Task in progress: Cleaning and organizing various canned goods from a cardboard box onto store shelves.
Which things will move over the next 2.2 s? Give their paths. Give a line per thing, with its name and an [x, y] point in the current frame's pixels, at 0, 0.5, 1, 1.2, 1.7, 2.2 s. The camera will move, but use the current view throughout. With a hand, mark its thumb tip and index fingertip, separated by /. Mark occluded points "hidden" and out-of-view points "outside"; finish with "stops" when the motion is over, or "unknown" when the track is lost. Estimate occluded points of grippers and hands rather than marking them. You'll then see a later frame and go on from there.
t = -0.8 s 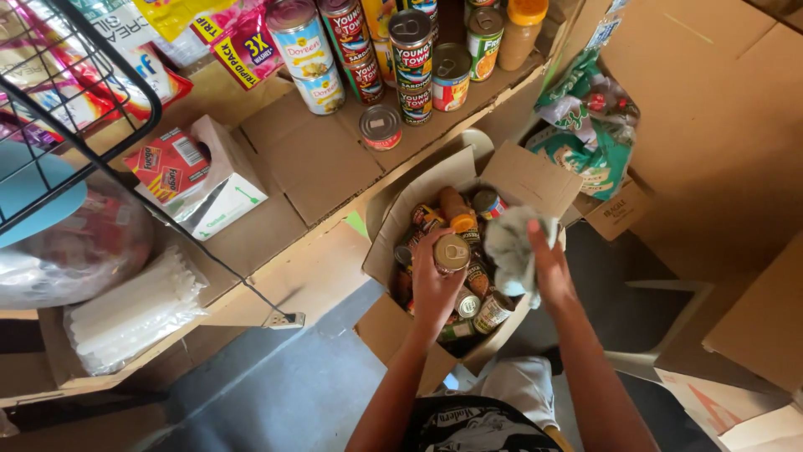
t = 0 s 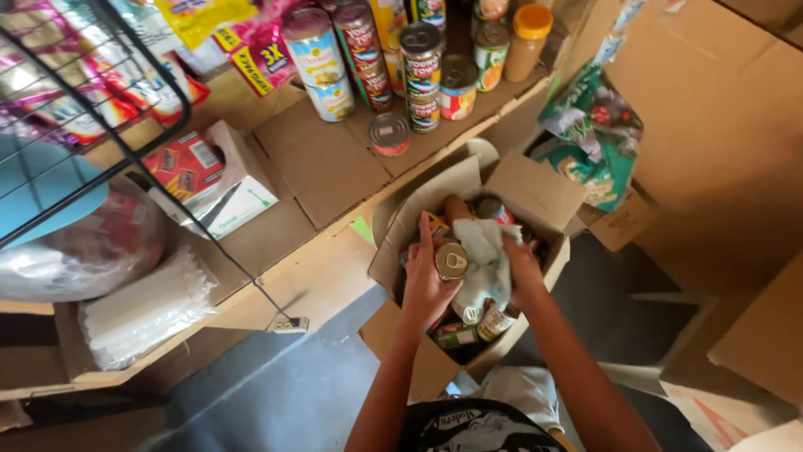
gold-lidded can: [450, 261] [436, 256] [431, 252] [430, 254] [430, 253] [438, 260]
white cleaning cloth: [486, 257] [460, 265] [443, 267] [447, 260] [453, 269] [441, 278]
left hand: [464, 274]/[422, 213] [456, 262]/[411, 212] [451, 265]/[411, 214] [451, 271]/[414, 217] [454, 266]/[413, 211] [451, 273]/[426, 227]
right hand: [499, 234]/[489, 237] [477, 284]/[459, 257] [455, 295]/[438, 267] [460, 278]/[447, 253] [463, 282]/[448, 256] [452, 299]/[438, 275]

